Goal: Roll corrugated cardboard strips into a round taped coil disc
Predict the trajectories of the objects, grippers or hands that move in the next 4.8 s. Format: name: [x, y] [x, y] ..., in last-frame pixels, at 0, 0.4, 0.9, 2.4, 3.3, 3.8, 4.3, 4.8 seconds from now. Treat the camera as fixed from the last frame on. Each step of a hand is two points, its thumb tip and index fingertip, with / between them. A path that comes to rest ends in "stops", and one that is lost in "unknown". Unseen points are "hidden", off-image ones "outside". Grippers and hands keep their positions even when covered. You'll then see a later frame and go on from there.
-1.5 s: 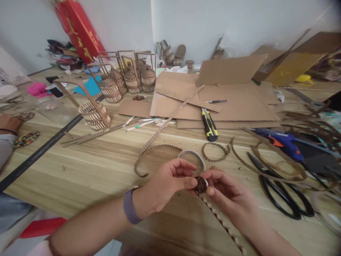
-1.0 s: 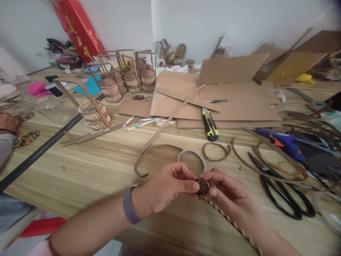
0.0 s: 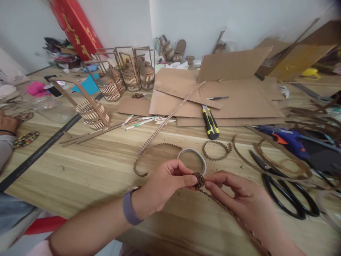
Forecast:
corrugated cardboard strip coil: [198, 181] [198, 183] [199, 184] [199, 184] [199, 184] [194, 175] [195, 178] [202, 190]
left hand: [205, 179]/[190, 177] [206, 181]/[192, 180] [207, 182]/[191, 180] [205, 183]/[192, 180] [203, 183]/[187, 178] [200, 173]/[185, 170] [199, 177]/[185, 174] [206, 189]/[189, 182]
right hand: [205, 181]/[203, 185] [204, 183]/[203, 189] [204, 184]/[203, 191] [210, 186]/[209, 193] [247, 159]/[240, 157] [206, 202]/[203, 206] [214, 202]/[213, 204] [217, 195]/[220, 200]

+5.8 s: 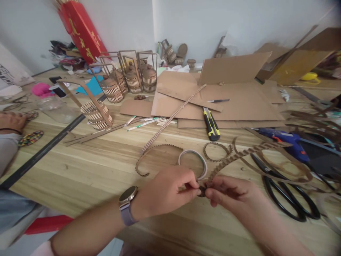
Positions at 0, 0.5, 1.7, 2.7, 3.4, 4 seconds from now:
corrugated cardboard strip coil: [202, 191] [200, 181] [202, 181] [203, 182] [200, 183] [199, 189]
left hand: [202, 191]/[196, 194] [203, 186]/[202, 188] [197, 182]/[202, 180] [200, 188]/[202, 177] [200, 185]/[201, 189] [186, 190]/[192, 191]
right hand: [203, 188]/[207, 199] [205, 185]/[207, 195] [210, 185]/[204, 184] [209, 188]/[205, 188] [211, 190]/[203, 187] [202, 189]/[192, 189]

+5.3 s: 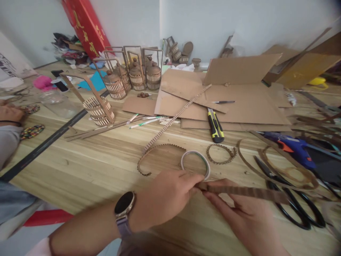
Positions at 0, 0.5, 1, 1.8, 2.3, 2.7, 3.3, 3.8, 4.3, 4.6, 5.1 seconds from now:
corrugated cardboard strip coil: [202, 186] [205, 185] [201, 184] [206, 183] [200, 186] [198, 186] [201, 182] [199, 189] [206, 182] [199, 183] [197, 191]
left hand: [192, 190]/[204, 183] [209, 193]/[211, 190] [198, 187]/[196, 193] [214, 194]/[211, 185] [200, 190]/[199, 192] [191, 187]/[195, 187] [204, 187]/[202, 192] [195, 194]/[194, 198] [211, 195]/[207, 178] [204, 188]/[203, 193] [187, 191]/[191, 194]
right hand: [207, 191]/[201, 190] [208, 189]/[204, 189] [210, 189]/[206, 191] [208, 187]/[208, 196] [209, 191]/[207, 195] [204, 191]/[200, 195] [208, 186]/[208, 193] [206, 191]/[205, 199] [210, 185]/[210, 195] [209, 187]/[206, 191] [202, 195]/[194, 195]

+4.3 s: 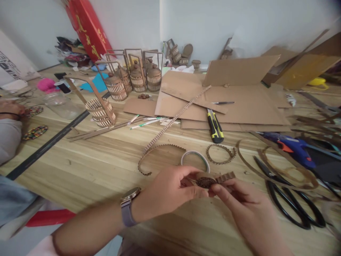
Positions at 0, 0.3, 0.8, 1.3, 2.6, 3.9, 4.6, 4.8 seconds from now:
corrugated cardboard strip coil: [206, 181] [199, 182] [197, 191] [203, 181] [202, 183] [193, 192] [195, 192] [195, 195]
left hand: [210, 193]/[207, 178] [204, 187]/[203, 192] [187, 190]/[191, 193] [202, 184]/[206, 183] [201, 190]/[201, 173] [200, 210]/[195, 192] [199, 204]/[195, 190] [201, 207]/[196, 193]
right hand: [210, 184]/[209, 194] [208, 186]/[206, 190] [202, 194]/[194, 194] [206, 186]/[203, 187] [201, 186]/[204, 194] [216, 175]/[213, 166] [215, 173]/[211, 170] [215, 175]/[214, 177]

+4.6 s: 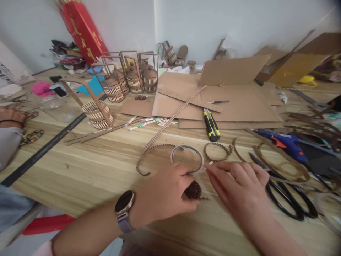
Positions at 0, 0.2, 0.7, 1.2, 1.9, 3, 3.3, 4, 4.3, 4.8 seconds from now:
corrugated cardboard strip coil: [193, 190] [194, 193] [199, 196] [198, 188] [200, 181] [202, 184] [204, 189] [202, 188] [202, 187] [198, 180]
small white tape piece with backing: [205, 167] [205, 174] [213, 171] [237, 159] [215, 179] [209, 178] [212, 182] [210, 184] [210, 184] [203, 174]
left hand: [197, 202]/[193, 188] [199, 205]/[194, 191] [207, 211]/[200, 195] [204, 206]/[200, 182] [210, 195]/[205, 172] [208, 200]/[208, 176] [213, 206]/[210, 181] [206, 200]/[207, 182] [209, 198]/[207, 178] [205, 187]/[200, 169]
right hand: [212, 170]/[208, 168] [212, 172]/[211, 175] [217, 169]/[215, 172] [244, 158]/[240, 157] [217, 176]/[215, 177] [208, 182]/[206, 176] [210, 188]/[204, 165] [206, 190]/[204, 182] [215, 182]/[215, 180] [209, 185]/[203, 183]

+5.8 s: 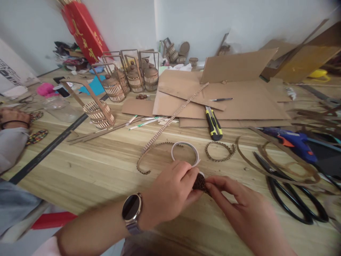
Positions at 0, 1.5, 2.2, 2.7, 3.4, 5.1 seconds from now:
corrugated cardboard strip coil: [198, 182] [200, 184] [204, 193] [206, 193] [200, 183] [185, 159]
left hand: [202, 187]/[197, 178] [201, 192]/[198, 181] [208, 199]/[207, 183] [210, 201]/[208, 182] [207, 195]/[205, 174] [197, 169]/[195, 153]
right hand: [208, 184]/[203, 185] [216, 184]/[213, 189] [238, 167]/[229, 163] [220, 185]/[213, 191] [215, 200]/[216, 204] [210, 228]/[216, 241]

